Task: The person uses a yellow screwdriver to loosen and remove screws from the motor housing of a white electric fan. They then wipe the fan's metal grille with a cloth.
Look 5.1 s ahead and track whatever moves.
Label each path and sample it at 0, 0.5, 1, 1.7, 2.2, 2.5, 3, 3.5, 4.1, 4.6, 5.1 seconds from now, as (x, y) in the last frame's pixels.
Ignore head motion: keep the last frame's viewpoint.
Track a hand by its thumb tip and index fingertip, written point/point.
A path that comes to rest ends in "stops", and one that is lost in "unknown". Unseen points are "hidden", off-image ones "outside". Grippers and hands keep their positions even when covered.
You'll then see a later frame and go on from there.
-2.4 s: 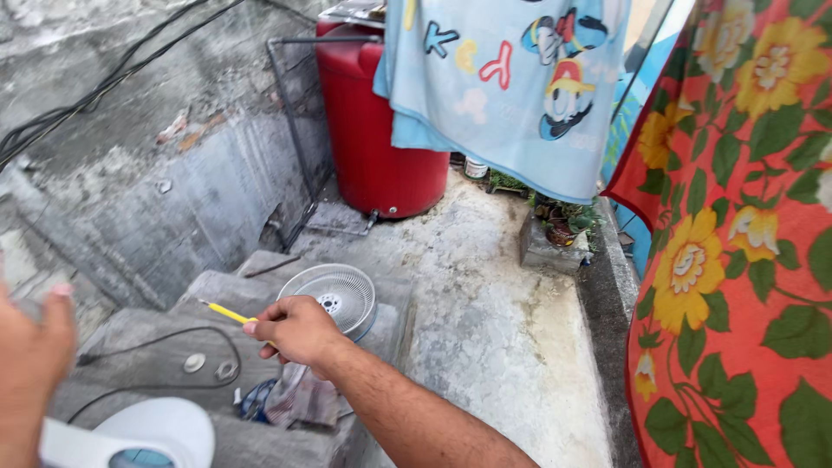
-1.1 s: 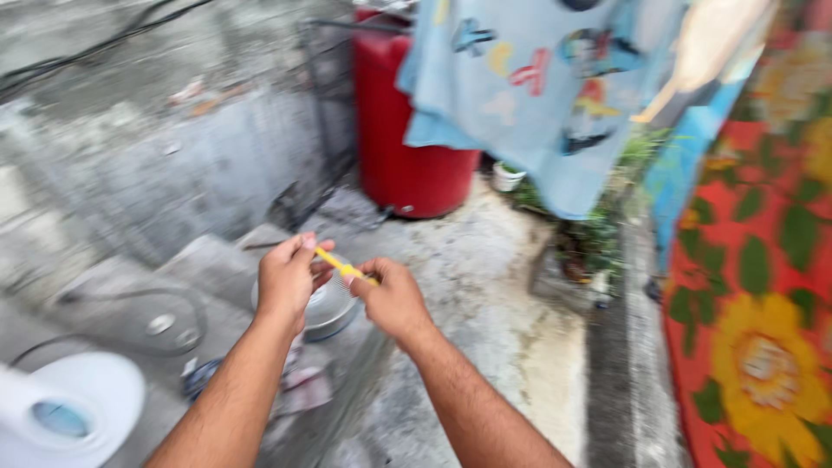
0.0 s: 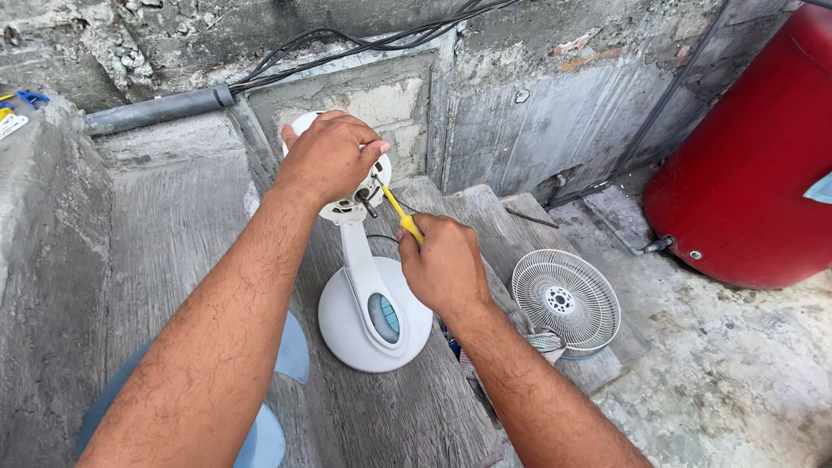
yellow screwdriver: (404, 218) (405, 216) (399, 222) (402, 214) (405, 221) (409, 216) (401, 202) (414, 217) (389, 215) (394, 219) (389, 230)
right hand: (401, 234)/(411, 233) (403, 231)/(412, 230) (408, 241)/(416, 217) (403, 245)/(402, 213) (407, 252)/(401, 220) (415, 245)/(408, 216) (412, 231)/(409, 226) (420, 218)/(414, 225) (393, 222)/(391, 215) (388, 214)/(382, 226) (382, 213)/(386, 227)

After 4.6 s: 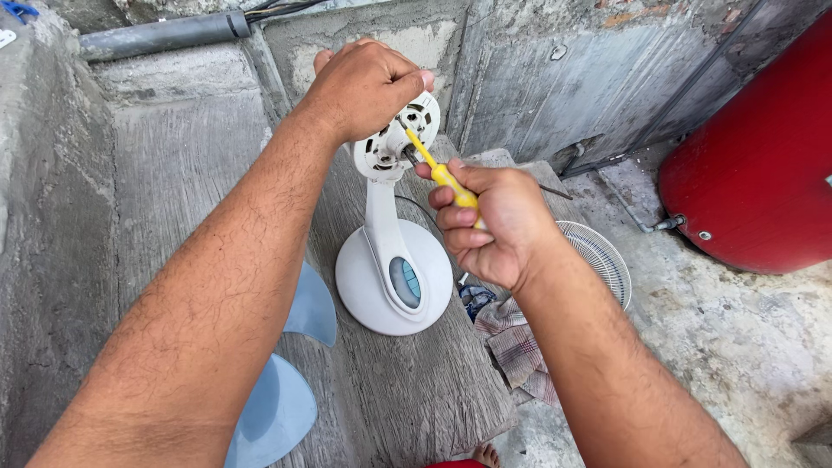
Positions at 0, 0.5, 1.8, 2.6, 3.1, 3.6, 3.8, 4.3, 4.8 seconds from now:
yellow screwdriver: (439, 172) (432, 183) (438, 198) (418, 206) (417, 202) stops
left hand: (426, 80)/(419, 101) (424, 83)/(420, 99) (428, 82)/(408, 108) (391, 139)/(392, 59) (390, 134)/(389, 63) (392, 130)/(390, 59) (392, 130)/(390, 59) stops
right hand: (434, 165)/(423, 178) (428, 163)/(427, 180) (435, 217)/(450, 193) (415, 221)/(430, 200) (406, 211)/(414, 206) (425, 205)/(434, 199) (432, 225)/(454, 201) (441, 215)/(455, 211) (449, 210)/(452, 216)

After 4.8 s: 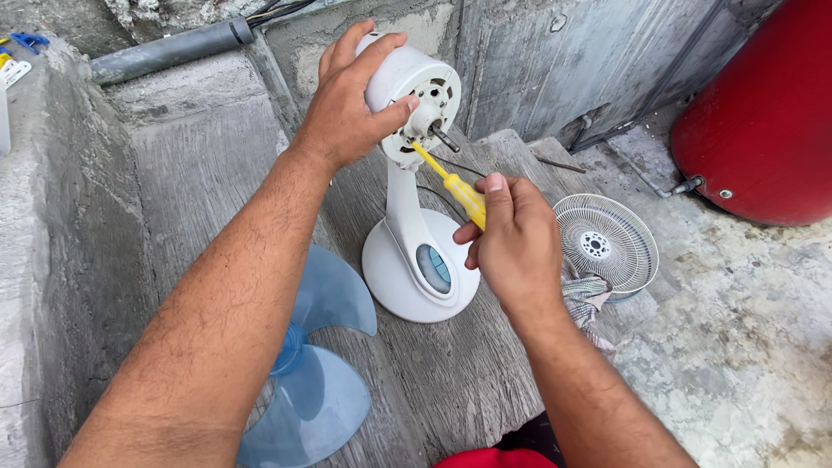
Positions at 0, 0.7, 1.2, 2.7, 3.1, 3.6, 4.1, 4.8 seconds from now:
right hand: (483, 189)/(485, 195) (468, 174)/(495, 172) (465, 182)/(473, 189) (452, 200)/(462, 198) (447, 187)/(453, 189) (459, 177)/(453, 177) (456, 181)/(450, 179) (465, 198)/(469, 171)

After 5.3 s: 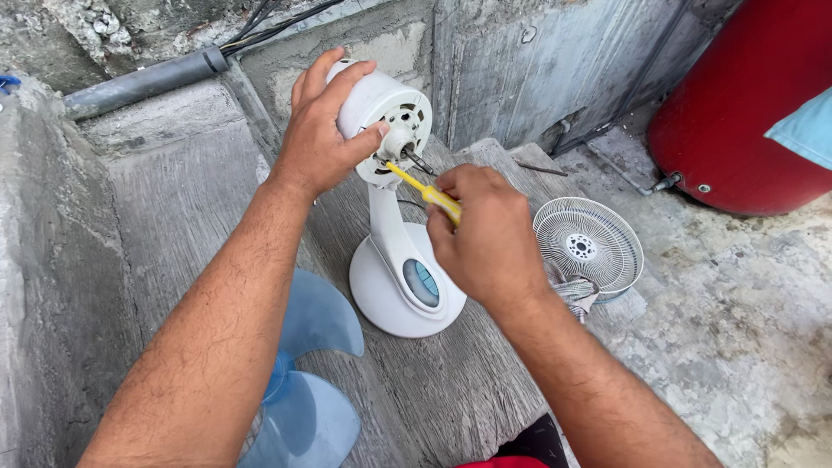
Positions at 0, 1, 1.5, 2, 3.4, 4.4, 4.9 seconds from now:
yellow screwdriver: (428, 194) (417, 203) (414, 218) (445, 170) (406, 378) (507, 349) (507, 349)
white electric fan body: (389, 230) (386, 237) (389, 240) (390, 239) (448, 269) stops
plaid cloth: (573, 296) (573, 296) (573, 296) (573, 296) (573, 296) (651, 284) (730, 252)
left hand: (382, 140)/(370, 71) (384, 142)/(369, 76) (396, 147)/(372, 80) (378, 200)/(362, 72) (317, 354)/(227, 301) (550, 329)/(541, 320) (601, 270)/(594, 272)
right hand: (434, 213)/(443, 189) (438, 211)/(451, 196) (433, 231)/(443, 212) (438, 190)/(458, 179) (421, 388)/(422, 370) (587, 338)/(594, 302) (661, 305)/(645, 298)

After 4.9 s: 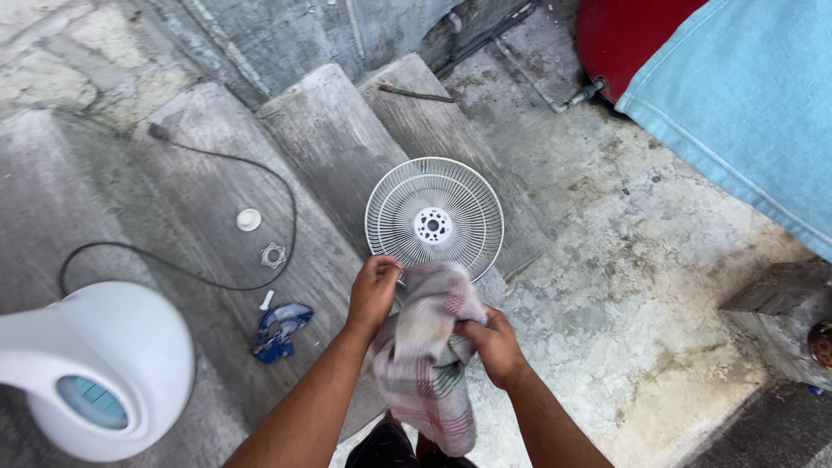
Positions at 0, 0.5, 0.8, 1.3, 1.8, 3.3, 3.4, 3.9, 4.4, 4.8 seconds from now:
white fan grille with perforated hub: (433, 224) (426, 213) (426, 227) (406, 223) (388, 220) (374, 237) (373, 235) (402, 261) outside outside
plaid cloth: (429, 351) (514, 353) (503, 331) (511, 335) (520, 347) (529, 362) (528, 369) (576, 424) outside outside
left hand: (400, 269)/(399, 268) (401, 267)/(399, 269) (399, 267)/(400, 258) (343, 240)/(336, 237) (327, 214)/(325, 223) (331, 237)/(309, 221) (331, 237)/(310, 224) (348, 295)/(339, 271) outside outside
right hand: (458, 324)/(451, 307) (552, 359)/(539, 351) (543, 334)/(529, 327) (546, 326)/(535, 319) (557, 341)/(541, 336) (566, 351)/(550, 344) (567, 355)/(548, 348) (609, 414)/(607, 383) outside outside

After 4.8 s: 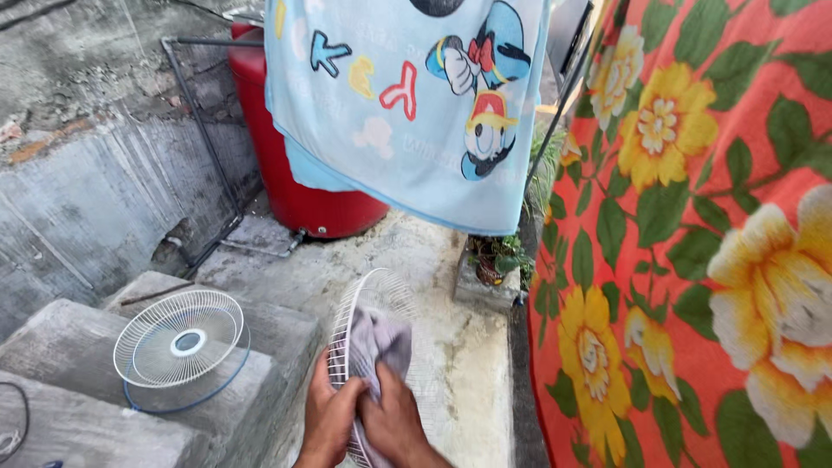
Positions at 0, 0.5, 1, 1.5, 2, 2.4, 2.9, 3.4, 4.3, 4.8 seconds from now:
white fan grille with perforated hub: (368, 358) (358, 322) (365, 357) (382, 362) (376, 304) (397, 295) (429, 290) (414, 290) (393, 264) (405, 261)
plaid cloth: (381, 348) (384, 357) (415, 302) (400, 270) (378, 292) (437, 291) (454, 238) (447, 259) (490, 287) (451, 208)
left hand: (359, 379)/(346, 342) (341, 356)/(324, 307) (319, 382)/(314, 335) (328, 373)/(329, 324) (345, 336)/(335, 287) (366, 327)/(355, 274) (407, 309)/(392, 259) (390, 315)/(378, 261) (320, 270)/(328, 278) (363, 259)/(344, 278)
right hand: (366, 382)/(380, 352) (374, 369)/(386, 356) (399, 318)/(408, 305) (396, 292)/(400, 271) (366, 325)/(378, 313) (419, 298)/(426, 288) (445, 242)/(449, 234) (439, 245)/(439, 244) (495, 257)/(492, 266) (443, 253)/(459, 228)

